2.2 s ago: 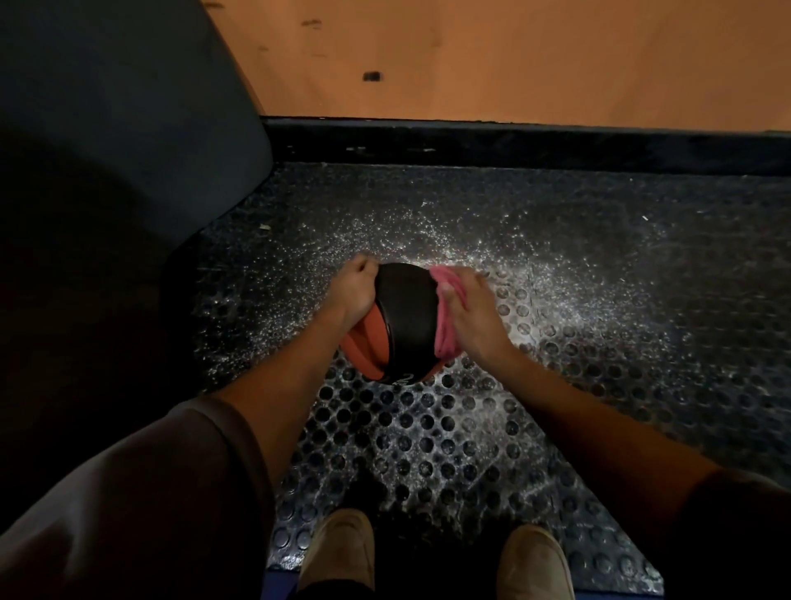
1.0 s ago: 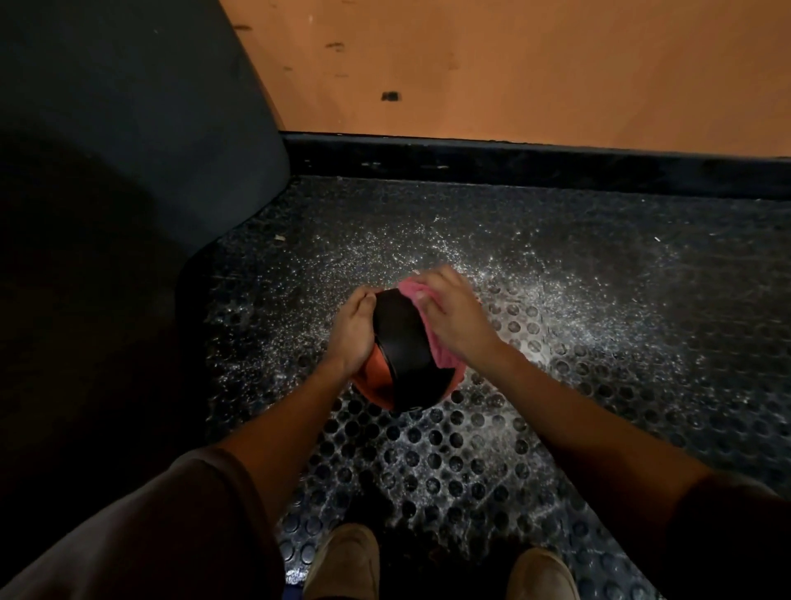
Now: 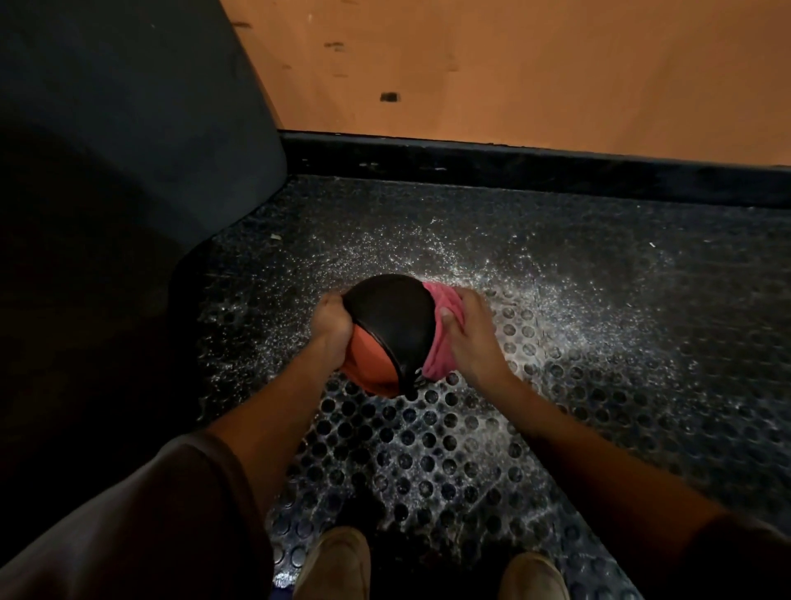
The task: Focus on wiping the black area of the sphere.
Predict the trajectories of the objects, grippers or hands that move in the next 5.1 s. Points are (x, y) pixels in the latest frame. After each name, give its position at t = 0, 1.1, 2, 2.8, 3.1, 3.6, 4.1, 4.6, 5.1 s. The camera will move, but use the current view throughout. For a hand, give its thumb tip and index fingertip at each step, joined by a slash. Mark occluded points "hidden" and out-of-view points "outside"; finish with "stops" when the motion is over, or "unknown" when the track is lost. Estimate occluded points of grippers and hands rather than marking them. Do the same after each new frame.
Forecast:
orange and black medicine ball: (393, 335) (394, 325) (402, 325) (390, 320) (389, 323) (360, 327) (347, 331) (339, 318) (336, 318)
pink cloth: (442, 328) (439, 325) (450, 314) (436, 313) (429, 314) (400, 322) (389, 309) (387, 328) (373, 353)
left hand: (337, 296)/(356, 300) (365, 272)/(365, 284) (402, 262)/(411, 259) (365, 262)/(361, 273) (358, 266)/(358, 277) (335, 266)/(340, 272) (312, 280)/(319, 285) (292, 266)/(303, 278) (274, 284)/(285, 291)
right hand: (444, 305)/(446, 290) (447, 290)/(441, 293) (443, 280)/(442, 281) (423, 276)/(427, 284) (421, 288)/(418, 290) (387, 288)/(378, 278) (386, 279)/(384, 272) (394, 305)/(390, 302) (394, 320)/(391, 321)

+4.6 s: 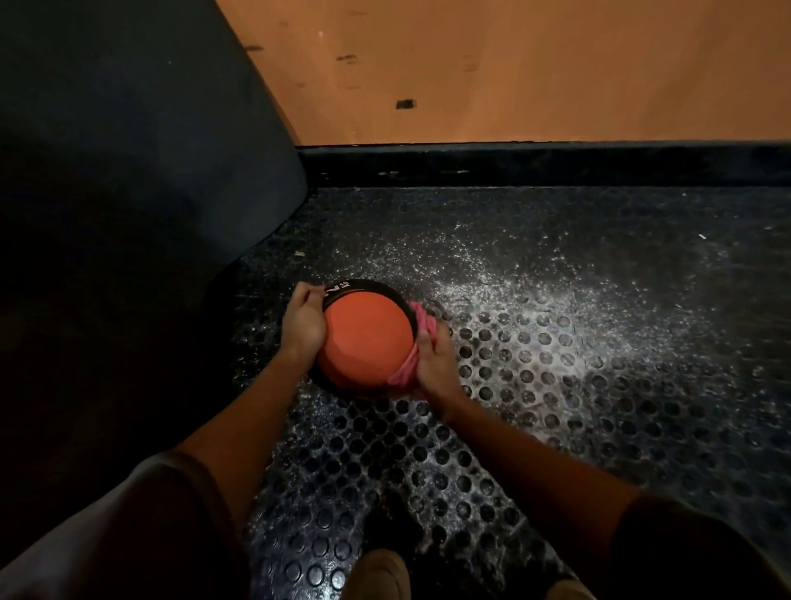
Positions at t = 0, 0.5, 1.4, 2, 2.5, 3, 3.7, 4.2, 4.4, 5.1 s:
orange and black medicine ball: (366, 338) (362, 338) (369, 413) (392, 443) (396, 455) (404, 453) (400, 472) (403, 488) (404, 504) (411, 507)
pink cloth: (415, 346) (402, 371) (400, 413) (426, 412) (409, 429) (456, 438) (474, 453) (443, 463) (474, 473) (470, 478)
left hand: (316, 288)/(328, 300) (299, 308)/(310, 314) (308, 373)/(341, 380) (342, 401)/(345, 396) (356, 385)/(358, 397) (377, 382)/(375, 394) (377, 409)/(376, 413) (353, 430)/(363, 428) (356, 449)/(365, 442) (374, 445)/(379, 450)
right hand: (421, 322)/(417, 318) (422, 337)/(418, 338) (381, 448)/(360, 426) (402, 375)/(404, 370) (381, 412)/(371, 397) (415, 400)/(423, 388) (434, 402)/(443, 402) (392, 436)/(401, 426) (430, 421)/(439, 441) (421, 426)/(429, 450)

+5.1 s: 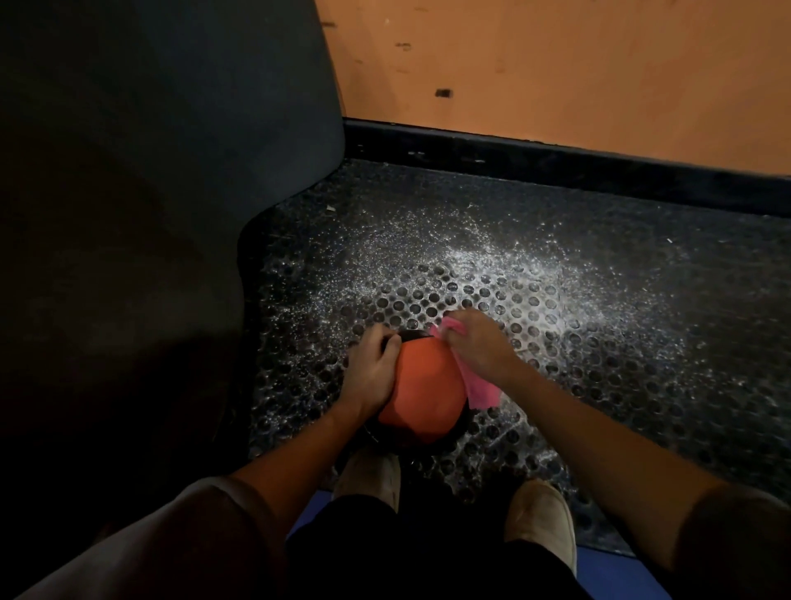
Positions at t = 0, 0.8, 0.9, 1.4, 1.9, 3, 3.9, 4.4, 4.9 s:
orange and black medicine ball: (420, 388) (417, 384) (411, 379) (404, 378) (400, 371) (382, 374) (373, 356) (379, 350) (378, 343)
pink cloth: (471, 367) (476, 369) (467, 362) (421, 336) (430, 336) (432, 365) (401, 321) (424, 344) (402, 315)
left hand: (396, 336)/(398, 344) (404, 321)/(401, 326) (399, 312)/(388, 318) (377, 314)/(380, 323) (385, 311)/(385, 322) (360, 313)/(359, 319) (349, 285)/(359, 279) (372, 286)/(372, 299) (357, 279)/(360, 292)
right hand: (435, 327)/(440, 343) (452, 327)/(456, 345) (448, 319)/(448, 332) (398, 316)/(388, 314) (411, 311)/(402, 307) (412, 325)/(408, 329) (381, 303)/(378, 299) (413, 313)/(403, 306) (399, 318)/(389, 312)

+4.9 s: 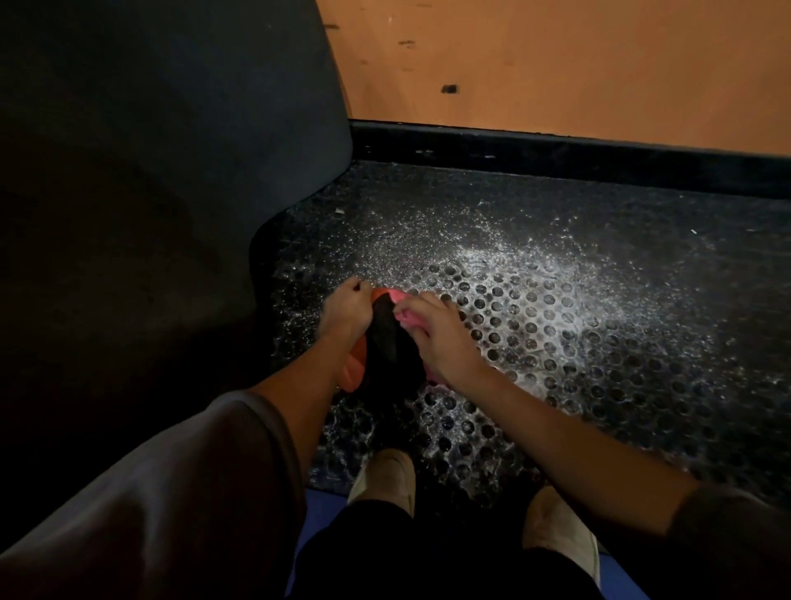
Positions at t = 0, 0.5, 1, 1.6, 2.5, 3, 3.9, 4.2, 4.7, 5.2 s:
orange and black medicine ball: (388, 346) (376, 345) (379, 350) (389, 348) (375, 346) (390, 346) (395, 346) (382, 333) (390, 326) (383, 338)
pink cloth: (410, 319) (420, 347) (378, 296) (384, 293) (376, 300) (427, 314) (434, 319) (380, 304) (391, 278) (438, 327)
left hand: (365, 283)/(369, 296) (340, 291)/(352, 305) (336, 297)/(351, 307) (351, 289)/(361, 301) (354, 289)/(369, 301) (365, 289)/(372, 290) (380, 312)/(389, 294) (376, 301)/(377, 285) (363, 276)/(377, 277) (354, 283)/(356, 294)
right hand: (407, 322)/(397, 316) (418, 334)/(406, 331) (361, 298)/(361, 275) (378, 295)/(371, 288) (369, 311)/(365, 296) (414, 287)/(412, 285) (426, 291)/(422, 289) (375, 322)/(366, 303) (388, 282)/(384, 274) (437, 310)/(432, 311)

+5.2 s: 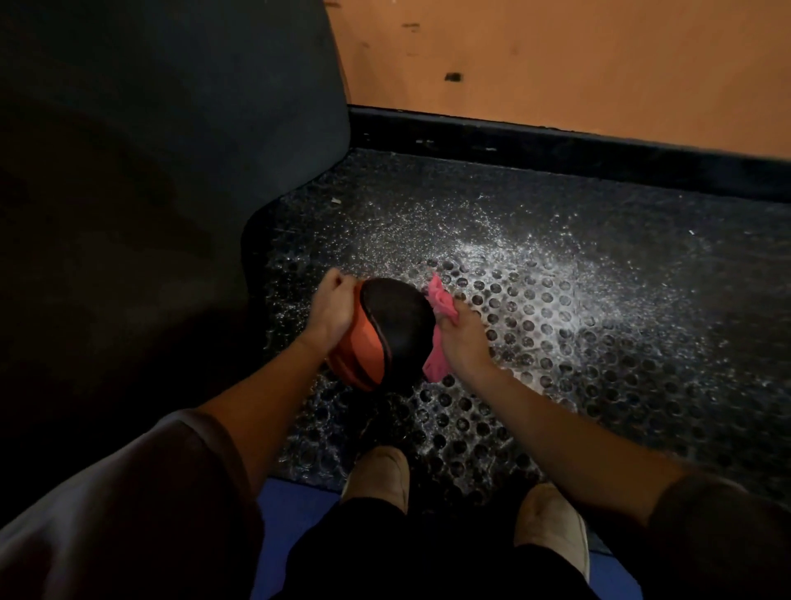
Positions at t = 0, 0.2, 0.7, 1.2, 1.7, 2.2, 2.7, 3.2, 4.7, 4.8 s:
orange and black medicine ball: (382, 335) (385, 349) (383, 344) (385, 361) (411, 382) (414, 401) (421, 423) (418, 421) (486, 287) (484, 277)
pink cloth: (439, 324) (439, 348) (431, 326) (388, 317) (467, 341) (467, 367) (470, 393) (423, 349) (524, 232) (517, 233)
left hand: (353, 277)/(355, 289) (363, 285)/(368, 297) (344, 291)/(359, 295) (347, 312)/(358, 311) (372, 333)/(369, 334) (382, 367)/(380, 352) (377, 376)/(384, 371) (391, 354)/(396, 365) (484, 229)/(483, 236) (484, 212)/(480, 228)
right hand: (438, 307)/(433, 308) (443, 326)/(440, 320) (427, 318)/(421, 320) (398, 328)/(393, 311) (461, 310)/(451, 306) (440, 340)/(438, 346) (440, 362)/(440, 363) (412, 348)/(422, 359) (518, 234)/(514, 232) (520, 240)/(516, 232)

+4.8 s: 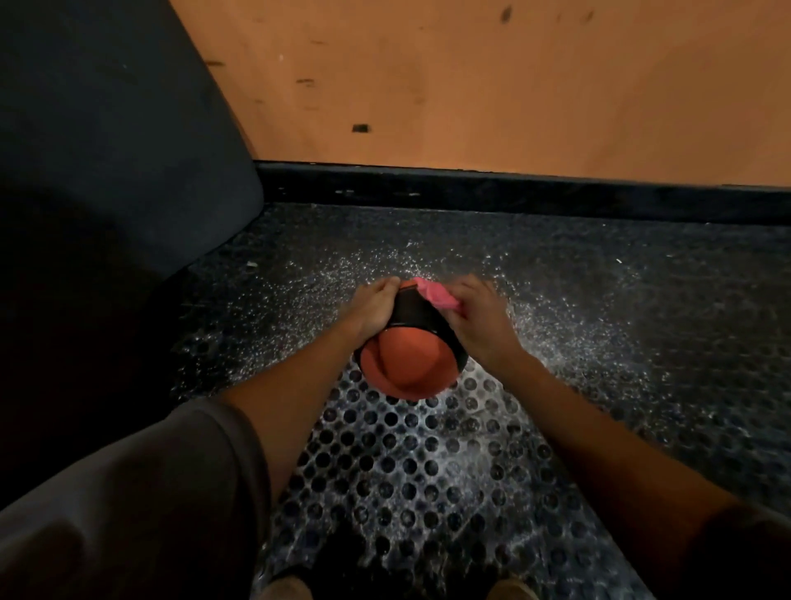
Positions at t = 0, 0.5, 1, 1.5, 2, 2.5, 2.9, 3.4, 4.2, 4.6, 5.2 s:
orange and black medicine ball: (412, 341) (419, 323) (430, 328) (435, 317) (437, 314) (436, 315) (431, 311) (434, 309) (431, 312) (424, 316) (423, 314)
pink cloth: (438, 294) (442, 268) (437, 279) (450, 280) (444, 275) (463, 270) (451, 281) (478, 280) (482, 303) (476, 319) (439, 265)
left hand: (400, 274)/(402, 286) (380, 271)/(381, 277) (408, 268)/(385, 273) (404, 259)/(419, 266) (394, 265)/(400, 277) (424, 245)/(433, 259) (399, 249)/(411, 259) (431, 250)/(435, 246) (418, 258)/(417, 255) (400, 268)/(403, 262) (397, 261)/(395, 269)
right hand: (440, 303)/(437, 292) (438, 266)/(438, 272) (450, 287)/(433, 278) (465, 294)/(447, 278) (444, 286)/(431, 271) (469, 274)/(458, 267) (463, 296)/(452, 276) (476, 276)/(470, 271) (476, 285)/(468, 295) (479, 295)/(467, 299) (438, 270)/(430, 267)

